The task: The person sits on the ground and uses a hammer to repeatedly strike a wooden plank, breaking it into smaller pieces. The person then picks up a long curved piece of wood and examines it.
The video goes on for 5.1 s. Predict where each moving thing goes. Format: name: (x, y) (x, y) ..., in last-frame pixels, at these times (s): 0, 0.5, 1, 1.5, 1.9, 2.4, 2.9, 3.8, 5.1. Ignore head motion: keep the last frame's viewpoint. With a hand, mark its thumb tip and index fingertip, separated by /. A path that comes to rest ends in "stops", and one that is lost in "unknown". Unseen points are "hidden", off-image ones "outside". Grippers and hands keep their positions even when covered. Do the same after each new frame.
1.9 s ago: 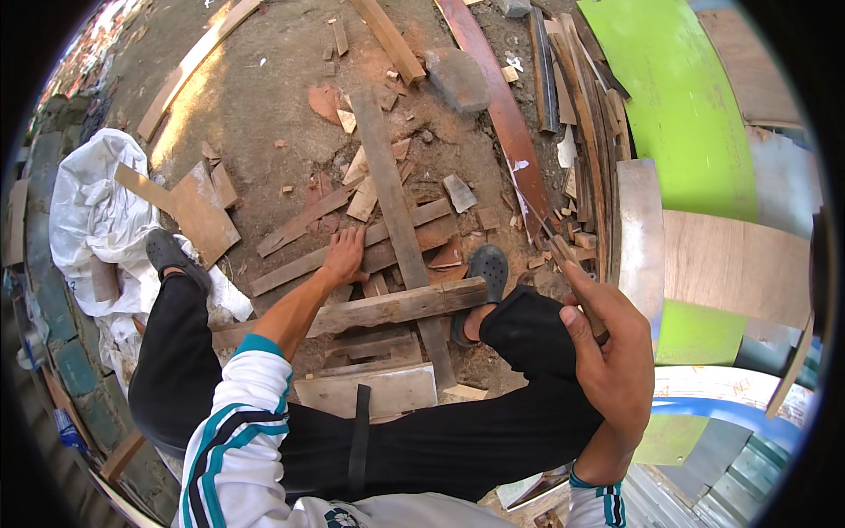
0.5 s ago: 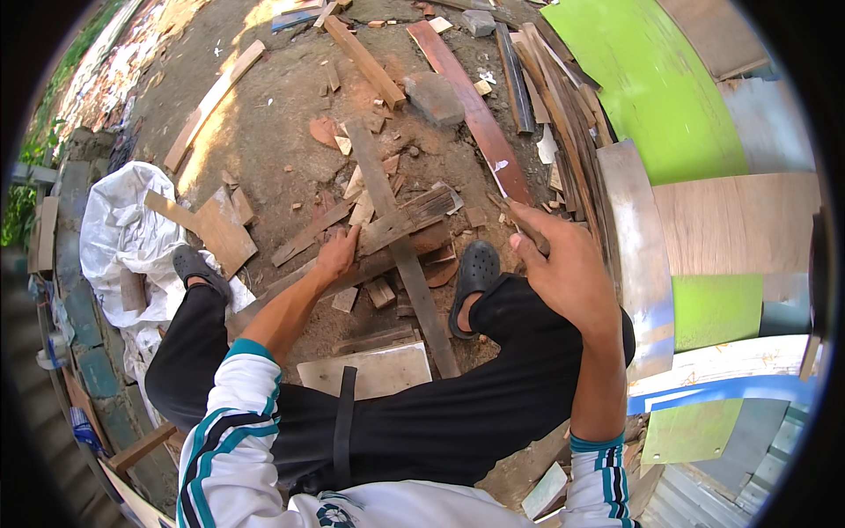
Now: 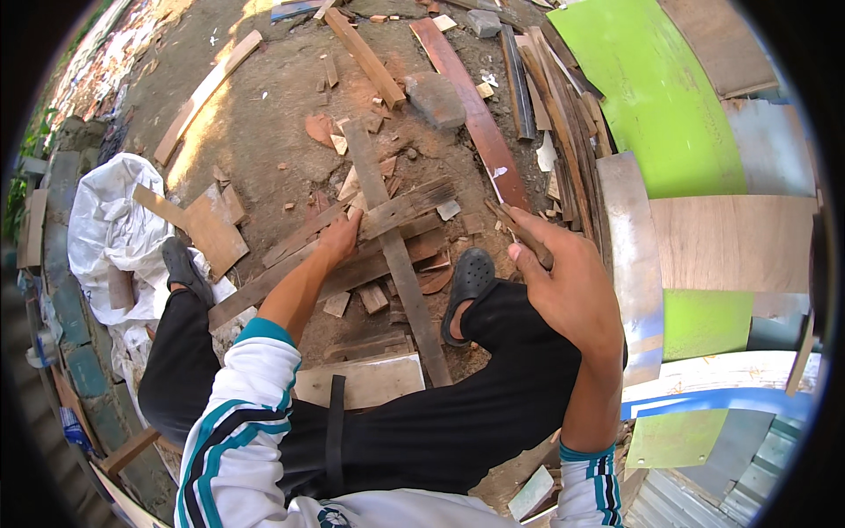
hand saw with wooden handle: (508, 220) (472, 151) (480, 190) (489, 275) (466, 209) (453, 252) (467, 256) (434, 271) (407, 246)
thick weathered wooden plank: (337, 246) (316, 244) (334, 236) (337, 238) (338, 239) (338, 241) (342, 251) (330, 246) (332, 245)
left hand: (353, 249)/(358, 212) (349, 267)/(336, 215) (359, 266)/(346, 215) (363, 257)/(344, 216) (364, 253)/(341, 219) (353, 254)/(348, 221) (356, 267)/(355, 232) (376, 231)/(351, 220) (385, 220)/(355, 232)
right hand: (516, 245)/(521, 210) (487, 202)/(489, 166) (527, 254)/(529, 211) (547, 338)/(547, 302) (523, 281)/(521, 242) (477, 299)/(487, 273) (490, 309)/(500, 281) (450, 325)/(463, 296) (414, 284)/(422, 258)

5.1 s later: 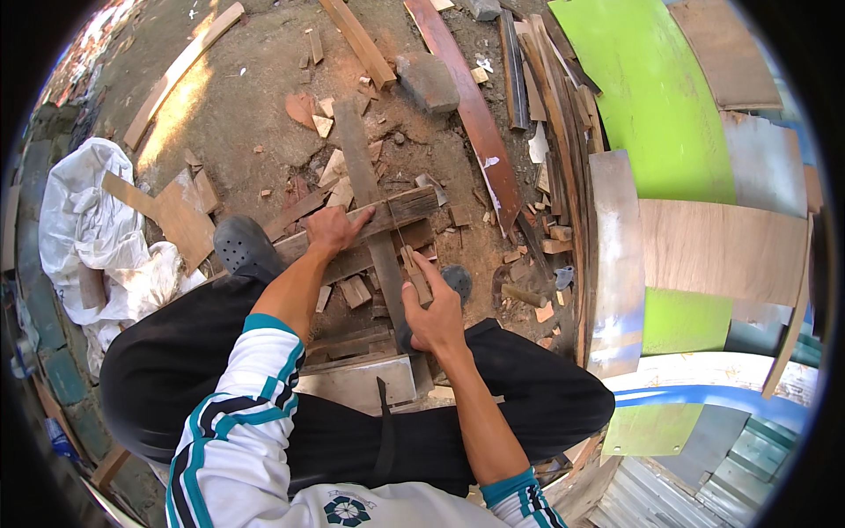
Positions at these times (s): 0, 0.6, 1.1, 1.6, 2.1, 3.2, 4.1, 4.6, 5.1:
hand saw with wooden handle: (404, 247) (402, 241) (406, 253) (405, 245) (396, 224) (407, 255) (399, 233) (399, 215) (398, 212)
right hand: (411, 290)/(419, 260) (415, 287)/(421, 260) (424, 299)/(429, 273) (421, 296)/(426, 270) (408, 263)/(413, 239) (420, 312)/(426, 282) (410, 271)/(416, 250) (409, 255)/(416, 234) (405, 261)/(414, 238)

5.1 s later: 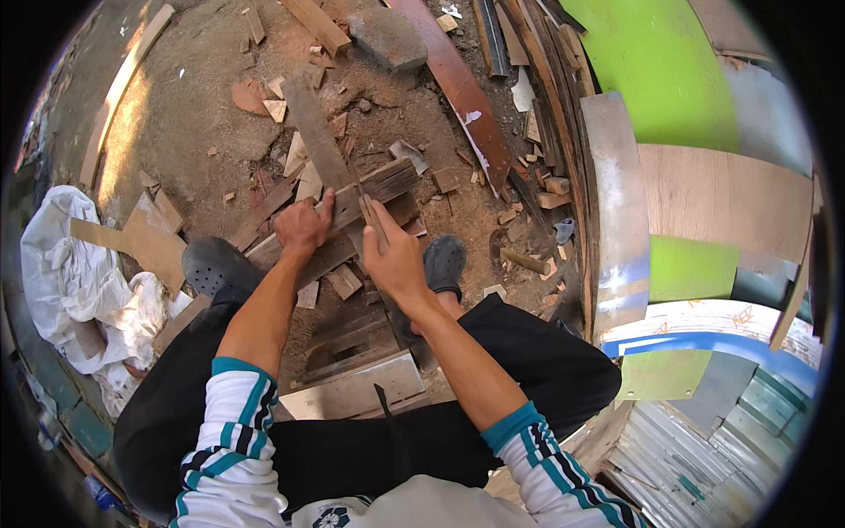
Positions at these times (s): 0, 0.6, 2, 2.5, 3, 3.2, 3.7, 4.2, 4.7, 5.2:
hand saw with wooden handle: (363, 198) (363, 194) (389, 261) (404, 287) (403, 286) (363, 198) (365, 203) (370, 219) (393, 263) (409, 292)
right hand: (381, 253)/(387, 223) (375, 237)/(382, 209) (414, 311)/(416, 277) (431, 348)/(433, 314) (431, 356)/(438, 320) (381, 240)/(386, 216) (388, 255)/(393, 228) (390, 260)/(395, 232) (415, 315)/(419, 284) (432, 353)/(436, 320)

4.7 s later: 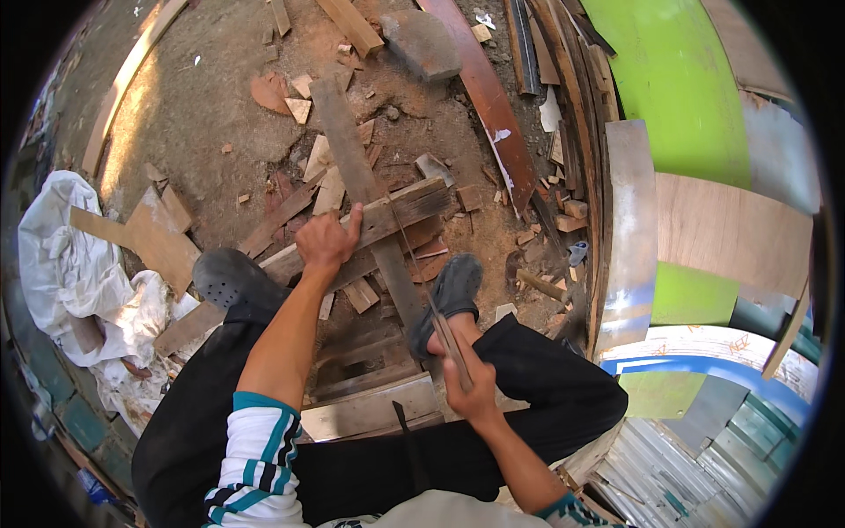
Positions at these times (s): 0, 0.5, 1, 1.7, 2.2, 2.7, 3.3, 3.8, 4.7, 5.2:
hand saw with wooden handle: (425, 288) (441, 320) (442, 325) (437, 307) (426, 291) (434, 307) (406, 241) (419, 271) (431, 308) (421, 284)
right hand: (444, 341)/(449, 311) (460, 382)/(466, 349) (464, 400)/(471, 364) (458, 366)/(467, 334) (442, 375)/(462, 331) (431, 381)/(441, 372) (422, 313)/(431, 317) (432, 331)/(433, 322) (450, 397)/(450, 384) (440, 363)/(449, 367)

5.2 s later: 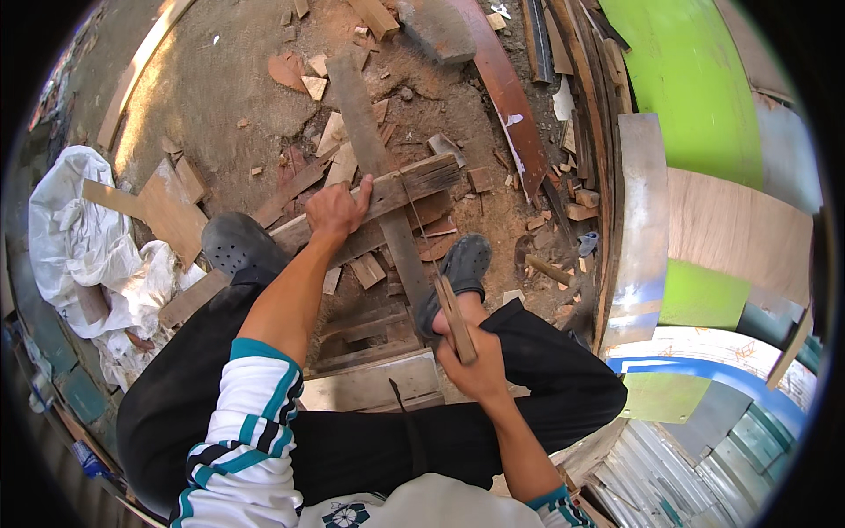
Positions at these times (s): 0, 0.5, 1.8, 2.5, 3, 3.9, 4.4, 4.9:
hand saw with wooden handle: (430, 257) (416, 220) (446, 295) (420, 195) (424, 227) (444, 294) (450, 304) (437, 271)
right hand: (444, 338)/(453, 344) (434, 301)/(443, 302) (463, 387)/(460, 361) (427, 268)/(435, 269) (428, 296)/(434, 294) (455, 387)/(456, 365) (467, 402)/(464, 375) (452, 357)/(452, 344)

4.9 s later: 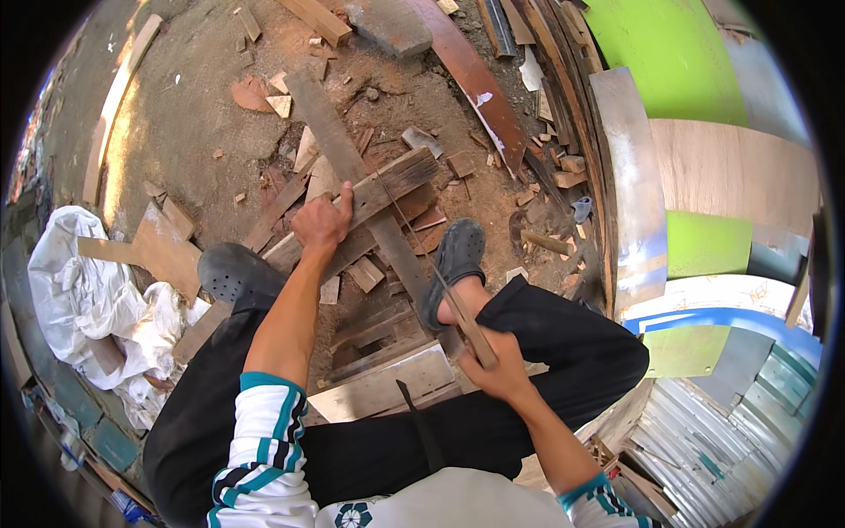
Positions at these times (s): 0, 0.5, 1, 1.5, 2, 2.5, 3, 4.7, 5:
hand saw with wooden handle: (430, 264) (420, 250) (402, 217) (400, 206) (405, 207) (407, 214) (404, 205) (552, 229) (590, 220)
thick weathered wooden plank: (304, 240) (307, 241) (303, 241) (305, 242) (309, 241) (309, 242) (308, 239) (305, 244) (317, 206)
left hand: (350, 184)/(328, 204) (350, 185)/(329, 205) (354, 185)/(334, 206) (355, 182)/(333, 205) (355, 181)/(335, 199) (354, 184)/(334, 203) (354, 181)/(333, 204) (351, 189)/(327, 171) (376, 200)/(369, 182)
right hand: (460, 347)/(458, 334) (445, 321)/(458, 324) (425, 288)/(437, 290) (422, 275)/(434, 280) (422, 269)/(433, 271) (417, 271)/(428, 274) (414, 235)/(418, 254) (580, 292)/(581, 304) (593, 265)/(594, 270)

